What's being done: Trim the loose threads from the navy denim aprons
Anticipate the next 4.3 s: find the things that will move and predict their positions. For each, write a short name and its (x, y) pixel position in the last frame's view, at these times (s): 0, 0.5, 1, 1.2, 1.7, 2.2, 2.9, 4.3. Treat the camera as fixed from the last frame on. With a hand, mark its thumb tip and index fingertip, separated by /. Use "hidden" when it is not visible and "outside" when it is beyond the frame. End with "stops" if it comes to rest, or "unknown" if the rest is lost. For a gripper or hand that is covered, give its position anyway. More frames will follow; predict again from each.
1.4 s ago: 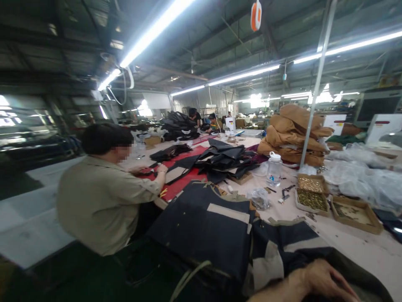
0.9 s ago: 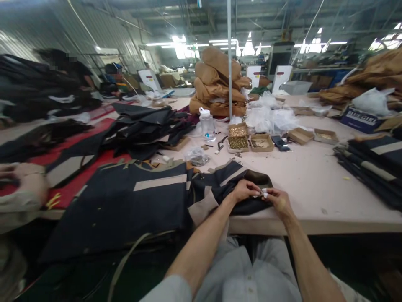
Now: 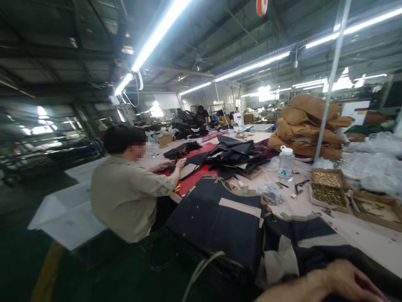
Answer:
navy denim apron with tan trim: (311, 256) (315, 254) (319, 252) (316, 243) (314, 237) (315, 236) (317, 240) (319, 243)

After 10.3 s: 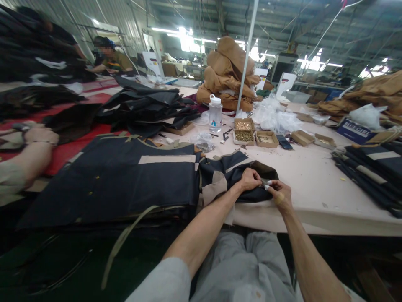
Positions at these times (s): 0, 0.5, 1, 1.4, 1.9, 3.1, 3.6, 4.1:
right hand: (267, 186)/(268, 183) (269, 186)/(271, 183) (272, 185)/(273, 182) (276, 184)/(275, 180) (268, 185)/(270, 181) (268, 184)/(269, 181) (268, 185)/(269, 180) (267, 180)/(264, 181)

